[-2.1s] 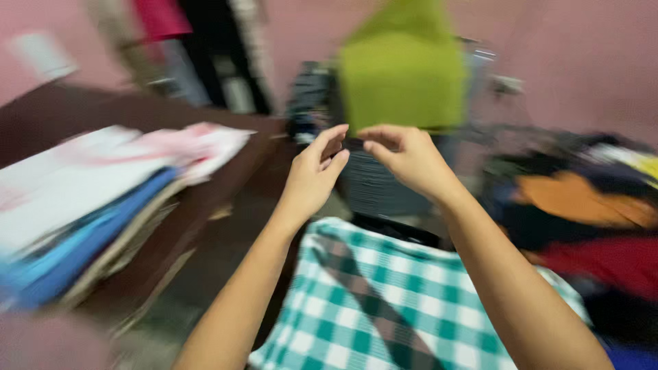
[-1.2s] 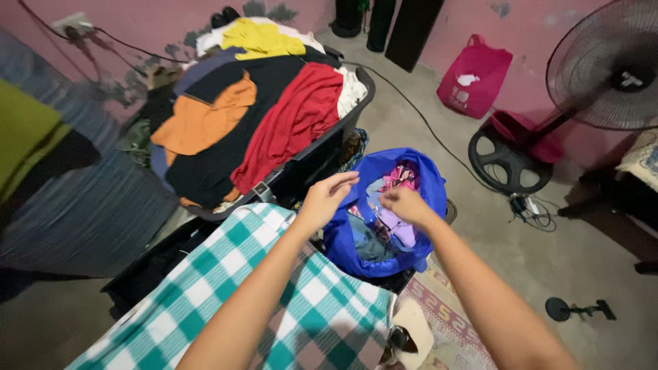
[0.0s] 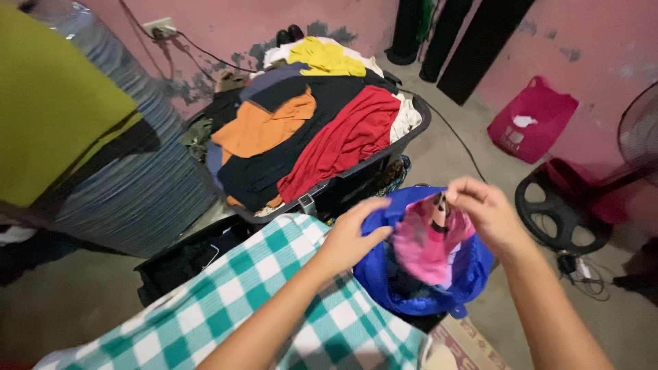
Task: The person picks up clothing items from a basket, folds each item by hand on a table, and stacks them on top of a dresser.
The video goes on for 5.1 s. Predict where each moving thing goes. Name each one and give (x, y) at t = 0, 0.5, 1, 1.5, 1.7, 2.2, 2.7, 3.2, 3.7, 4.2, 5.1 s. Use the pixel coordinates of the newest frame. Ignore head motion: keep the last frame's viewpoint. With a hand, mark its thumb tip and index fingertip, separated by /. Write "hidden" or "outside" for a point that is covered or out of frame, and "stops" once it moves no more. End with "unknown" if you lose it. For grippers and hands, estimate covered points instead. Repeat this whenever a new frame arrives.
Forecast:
pink Minnie Mouse shirt: (432, 236) (210, 302) outside outside outside outside outside outside outside outside outside
left hand: (390, 230)/(388, 202) (156, 315)/(147, 258) outside outside outside outside outside outside outside outside outside
right hand: (453, 201)/(449, 203) (302, 128)/(310, 126) (4, 360)/(5, 289) (223, 253)/(207, 251) (211, 167)/(191, 160) (299, 236)/(284, 227) (270, 254)/(269, 252) (249, 264)/(254, 262) (274, 224)/(274, 232) (291, 203)/(285, 210) (255, 193)/(250, 196)

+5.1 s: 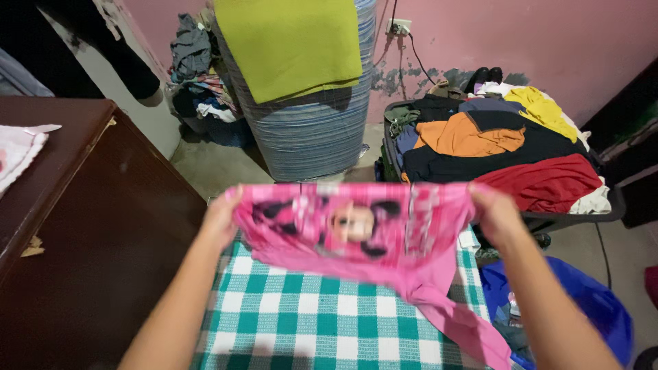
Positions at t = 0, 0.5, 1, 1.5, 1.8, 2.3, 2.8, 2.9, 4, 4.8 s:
pink Minnie Mouse shirt: (352, 228) (362, 175) (354, 257) (357, 267) (352, 264) (352, 267) (363, 264) stops
left hand: (242, 188)/(250, 189) (208, 195)/(212, 177) (256, 284)/(257, 291) (265, 280)/(256, 292) (260, 275)/(255, 267) (270, 267)/(259, 251) (341, 265)/(330, 250) (344, 271)/(332, 252) (273, 260)/(270, 260) (288, 263)/(281, 267)
right hand: (469, 189)/(458, 188) (533, 173)/(521, 168) (465, 303)/(468, 313) (457, 305)/(463, 300) (424, 236)/(432, 227) (421, 222)/(419, 221) (404, 293)/(397, 280) (417, 296)/(408, 278) (442, 317)/(440, 303) (446, 316)/(438, 301)

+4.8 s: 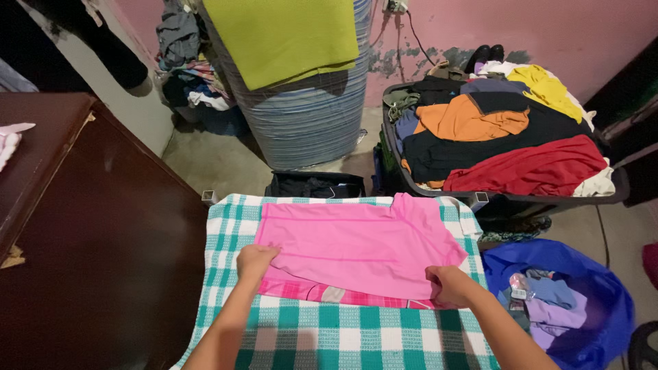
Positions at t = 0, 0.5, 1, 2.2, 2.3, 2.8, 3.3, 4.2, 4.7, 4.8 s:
pink Minnie Mouse shirt: (358, 253) (355, 253) (353, 250) (355, 253) (356, 252) (353, 255) (350, 253) (352, 255) (358, 269) (358, 270)
left hand: (281, 250)/(274, 255) (261, 229)/(254, 226) (265, 241)/(261, 228) (260, 267)/(253, 265) (260, 275)/(255, 276) (261, 273)/(250, 275) (260, 273)/(250, 266) (263, 219)/(262, 216) (254, 264)/(257, 262) (258, 265)/(256, 259)
right hand: (441, 300)/(432, 285) (438, 298)/(436, 286) (438, 299)/(442, 288) (460, 296)/(469, 294) (462, 291)/(472, 290) (423, 279)/(431, 283) (435, 284)/(438, 278) (431, 188)/(432, 182) (454, 237)/(449, 238) (443, 234)/(445, 231)

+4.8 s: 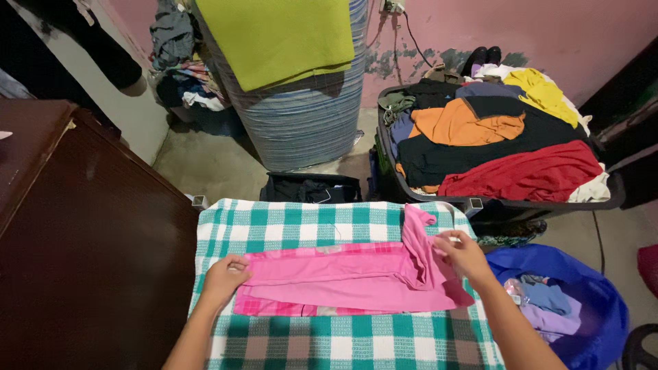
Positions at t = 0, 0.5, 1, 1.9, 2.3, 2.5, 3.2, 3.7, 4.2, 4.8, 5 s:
pink Minnie Mouse shirt: (352, 279) (355, 278) (353, 274) (361, 278) (360, 279) (359, 280) (354, 279) (352, 282) (345, 277) (380, 280) (381, 279)
left hand: (251, 274)/(249, 267) (260, 250)/(262, 244) (368, 252)/(373, 236) (306, 248)/(301, 254) (296, 255)/(292, 257) (296, 257)/(293, 262) (275, 267)/(268, 244) (264, 270)/(240, 253) (257, 263)/(242, 251) (320, 272)/(319, 255) (313, 271)/(311, 251)
right hand: (438, 242)/(440, 238) (445, 237)/(444, 238) (445, 274)/(433, 262) (444, 275)/(442, 269) (447, 257)/(448, 255) (441, 252)/(448, 262) (434, 260)/(433, 257) (416, 255)/(423, 239) (414, 259)/(418, 233) (356, 264)/(340, 265) (346, 286)/(343, 263)

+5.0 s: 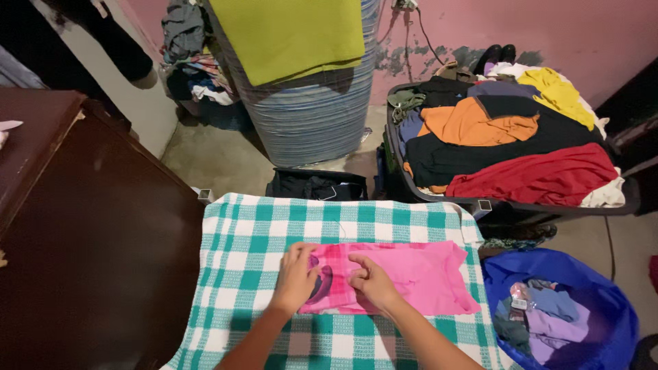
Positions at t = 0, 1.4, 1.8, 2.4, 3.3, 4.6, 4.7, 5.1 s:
pink Minnie Mouse shirt: (387, 279) (429, 280) (426, 282) (360, 266) (362, 271) stops
left hand: (318, 268)/(317, 248) (402, 271)/(389, 242) (409, 271)/(399, 263) (368, 309)/(375, 288) (345, 236)/(340, 230) (339, 242)/(335, 242) (337, 243)/(332, 243) (341, 255)/(324, 241)
right hand: (351, 284)/(349, 261) (454, 272)/(454, 257) (450, 275)/(457, 267) (384, 265)/(382, 266) (402, 233)/(391, 230) (389, 249)/(391, 259) (392, 249)/(393, 257) (387, 257)/(404, 252)

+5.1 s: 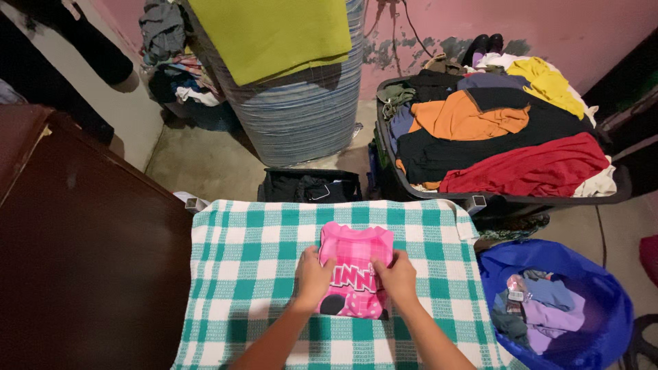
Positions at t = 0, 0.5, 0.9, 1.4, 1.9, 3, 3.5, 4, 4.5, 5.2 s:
pink Minnie Mouse shirt: (355, 271) (348, 267) (183, 194) hidden outside outside hidden hidden hidden hidden
small gray-blue garment: (549, 293) (549, 293) (549, 293) (549, 293) (549, 293) (549, 293) (549, 293) (549, 293) (549, 293) (583, 321)
left hand: (330, 257)/(313, 244) (321, 246)/(324, 235) (129, 193)/(130, 160) unknown
right hand: (376, 256)/(393, 250) (358, 250)/(352, 251) (216, 170)/(210, 163) outside outside (78, 135)/(67, 109) (569, 246)/(568, 223) (569, 334)/(567, 324) (541, 340)/(543, 345) (608, 322)/(620, 325)

